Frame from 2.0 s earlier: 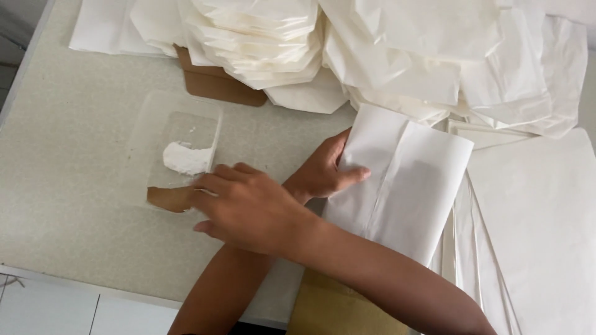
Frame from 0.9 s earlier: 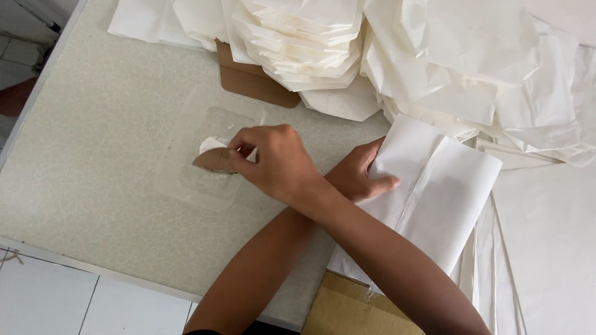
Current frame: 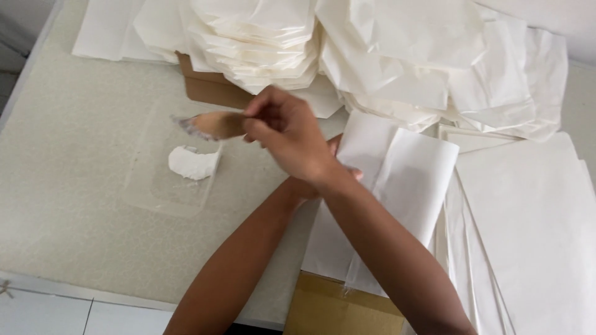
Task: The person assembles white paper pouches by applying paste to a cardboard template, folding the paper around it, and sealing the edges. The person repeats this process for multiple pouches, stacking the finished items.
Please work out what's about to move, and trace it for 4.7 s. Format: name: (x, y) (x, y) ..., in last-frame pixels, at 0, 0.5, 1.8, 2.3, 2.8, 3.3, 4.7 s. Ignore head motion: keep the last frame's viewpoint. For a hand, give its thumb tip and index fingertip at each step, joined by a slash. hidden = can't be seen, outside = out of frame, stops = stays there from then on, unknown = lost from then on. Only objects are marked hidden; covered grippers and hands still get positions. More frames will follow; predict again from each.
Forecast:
small brown cardboard paste spreader: (214, 126) (425, 124) (382, 159) (370, 155) (366, 151) (370, 144) (383, 148)
white paper pouch: (380, 200) (365, 209) (360, 220) stops
yellow-brown cardboard template: (343, 309) (357, 308) (354, 318) stops
left hand: (362, 172)/(356, 148) (356, 164)/(345, 120) (369, 187)/(365, 175) (369, 189)/(364, 177) (369, 189)/(366, 177) (369, 190)/(365, 177) (367, 189)/(361, 178)
right hand: (248, 125)/(245, 117) (447, 124)/(449, 113) (384, 158)/(381, 149) (370, 156)/(367, 143) (368, 154)/(365, 141) (370, 149)/(370, 139) (390, 147)/(388, 144)

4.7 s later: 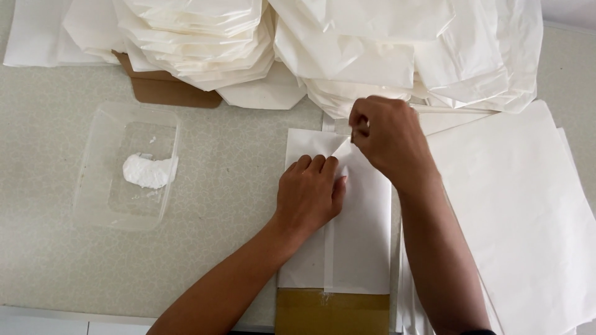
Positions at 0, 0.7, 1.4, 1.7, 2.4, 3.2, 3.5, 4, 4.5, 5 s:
small brown cardboard paste spreader: (356, 133) (318, 96) (153, 198) (138, 194) (143, 213) (162, 205) stops
white paper pouch: (336, 214) (338, 214) (344, 213) (342, 213) (344, 215) (352, 210) (352, 209) (353, 213) (352, 207) (360, 199)
yellow-brown cardboard template: (332, 313) (332, 313) (332, 313) (332, 313) (332, 313) (332, 313) (332, 313) (332, 313) (332, 313) (347, 305)
clear plastic paste container: (129, 167) (129, 167) (129, 167) (127, 180) (132, 190) (149, 178) stops
left hand: (339, 180)/(333, 168) (340, 168)/(334, 136) (348, 168)/(336, 134) (347, 166)/(335, 133) (349, 167)/(341, 137) (344, 161)/(342, 143) (338, 157)/(343, 124) (324, 159)/(334, 116) (314, 156)/(314, 104) (334, 165)/(319, 117)
right hand: (359, 134)/(356, 131) (333, 121)/(329, 83) (191, 204)/(147, 192) (171, 174)/(164, 182) (113, 263)/(136, 242) (362, 163)/(360, 128) (358, 171)/(358, 130) (354, 168)/(351, 142) (351, 146)/(344, 135) (370, 141)/(361, 133)

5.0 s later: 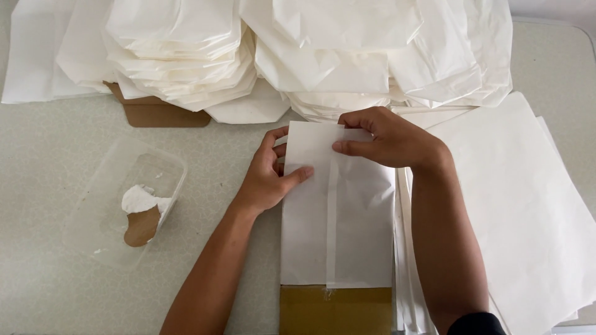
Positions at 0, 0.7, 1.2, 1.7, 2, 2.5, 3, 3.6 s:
white paper pouch: (338, 205) (337, 201) (329, 195) (323, 195) (319, 197) (321, 194) (330, 199) (332, 202)
yellow-brown cardboard template: (335, 310) (331, 308) (324, 298) (323, 298) (319, 300) (325, 302) (331, 309) (331, 313)
left hand: (310, 173)/(293, 129) (310, 166)/(294, 128) (303, 163)/(284, 146) (295, 163)/(286, 158) (294, 163)/(280, 157) (293, 162)/(279, 156) (304, 164)/(288, 144) (310, 168)/(291, 139)
right hand: (342, 148)/(334, 141) (335, 168)/(329, 141) (331, 163)/(329, 146) (351, 161)/(351, 101) (355, 171)/(351, 100) (375, 173)/(375, 112) (334, 166)/(329, 137) (309, 152)/(311, 153)

